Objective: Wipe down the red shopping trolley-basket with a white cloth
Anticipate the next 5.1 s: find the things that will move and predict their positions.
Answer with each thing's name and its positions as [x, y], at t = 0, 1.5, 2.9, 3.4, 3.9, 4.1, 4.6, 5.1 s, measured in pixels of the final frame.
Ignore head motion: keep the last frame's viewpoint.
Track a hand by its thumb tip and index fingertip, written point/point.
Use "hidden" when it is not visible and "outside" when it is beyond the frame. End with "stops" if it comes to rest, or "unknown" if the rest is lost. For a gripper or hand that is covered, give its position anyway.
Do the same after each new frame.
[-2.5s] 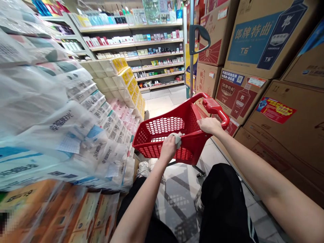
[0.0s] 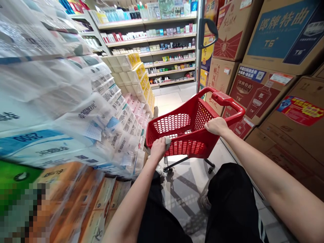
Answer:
white cloth: [167, 142] [181, 140] hidden [185, 139] [186, 139] [186, 140] [181, 135] [196, 132]
left hand: [166, 144]/[166, 141] [182, 142]/[182, 140] unknown
right hand: [206, 124]/[210, 127] [208, 123]/[212, 126] [207, 123]/[211, 126] [208, 122]/[212, 125] [209, 122]/[212, 126] [208, 122]/[212, 125] [207, 124]/[204, 122] [204, 133]/[203, 127]

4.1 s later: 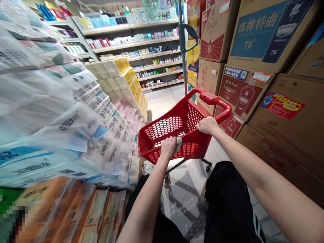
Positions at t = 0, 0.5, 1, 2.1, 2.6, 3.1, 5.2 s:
white cloth: [178, 143] [172, 139] [186, 135] [207, 122] [211, 125] [204, 133] [198, 142]
left hand: [176, 143]/[175, 142] [169, 137]/[171, 135] [175, 136]/[177, 132] [171, 141]/[171, 142] [173, 141]/[171, 141] [172, 143]/[172, 140] [172, 148]/[171, 141]
right hand: [198, 124]/[202, 127] [196, 125]/[194, 124] [193, 135]/[192, 130] [214, 122]/[212, 117] [213, 129]/[214, 125] [206, 134]/[207, 129] [202, 139]/[202, 134]

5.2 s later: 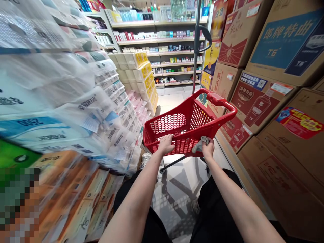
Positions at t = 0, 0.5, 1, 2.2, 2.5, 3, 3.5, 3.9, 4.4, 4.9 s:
red shopping trolley: [184, 127] [182, 124] [179, 126] [177, 123] [175, 123] [178, 123] [180, 121] [181, 120] [180, 119] [178, 119]
white cloth: [200, 144] [192, 138] [193, 136] [173, 141] [166, 146] [187, 130] [180, 139] [172, 144] [179, 142] [180, 142]
left hand: [173, 145]/[174, 138] [171, 144]/[173, 135] [152, 151]/[155, 140] [154, 154]/[155, 144] [152, 156]/[155, 144] [161, 155]/[162, 142] [162, 154]/[163, 141] [166, 153]/[167, 140] stops
right hand: [205, 142]/[206, 137] [185, 143]/[181, 139] [197, 127]/[193, 121] [162, 141]/[162, 139] [165, 141]/[165, 140] [189, 130]/[186, 125] [188, 134]/[190, 128] [173, 143]/[171, 140] [181, 141]/[181, 138] [181, 139]/[179, 140]

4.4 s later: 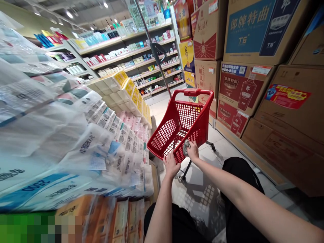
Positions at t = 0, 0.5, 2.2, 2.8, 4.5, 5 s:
white cloth: [186, 147] [188, 147] [183, 139] hidden [197, 124] [188, 136]
left hand: [178, 164]/[174, 150] [179, 162]/[174, 149] [178, 166]/[174, 152] [184, 165]/[178, 149] [178, 168]/[179, 163] [182, 167]/[181, 161]
right hand: [188, 145]/[187, 143] [187, 144]/[187, 145] [184, 144]/[180, 138] unknown

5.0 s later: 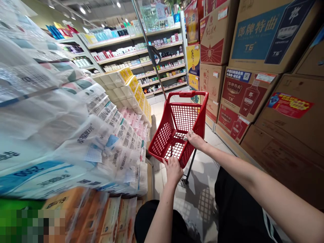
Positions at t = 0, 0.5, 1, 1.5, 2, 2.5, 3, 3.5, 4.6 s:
red shopping trolley: [179, 130] [179, 131] [176, 129] [172, 131] [171, 131] [170, 131] [169, 132] [168, 132] [168, 136]
white cloth: [187, 137] [188, 150] [185, 136] [186, 153] [187, 159] [186, 158] [187, 160] [187, 152] [190, 142]
left hand: [178, 168]/[178, 161] [180, 170]/[181, 163] [176, 162]/[183, 153] [179, 163]/[183, 153] [179, 163]/[183, 155] [181, 163]/[183, 155] [181, 163]/[184, 154] [182, 160]/[184, 151] [187, 168]/[189, 155]
right hand: [190, 138]/[187, 136] [188, 150]/[182, 145] [189, 138]/[184, 132] [189, 155]/[185, 151] [189, 160]/[188, 159] [186, 163]/[185, 158] [189, 163]/[188, 160] [188, 154]/[188, 150] [189, 134]/[187, 133]

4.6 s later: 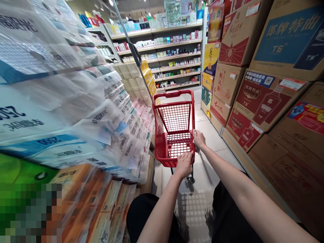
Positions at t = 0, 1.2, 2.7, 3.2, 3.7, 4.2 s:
white cloth: [195, 140] [195, 137] [198, 145] [202, 138] [190, 152] [205, 142]
left hand: [189, 166]/[193, 153] [188, 154]/[186, 153] [187, 153]/[185, 152] [180, 156]/[183, 152] [182, 159]/[185, 153] [181, 159]/[185, 153]
right hand: [195, 132]/[194, 131] [196, 135]/[198, 130] [197, 143]/[201, 144] [204, 138]/[206, 138] [190, 153]/[194, 152] [207, 146]/[210, 142]

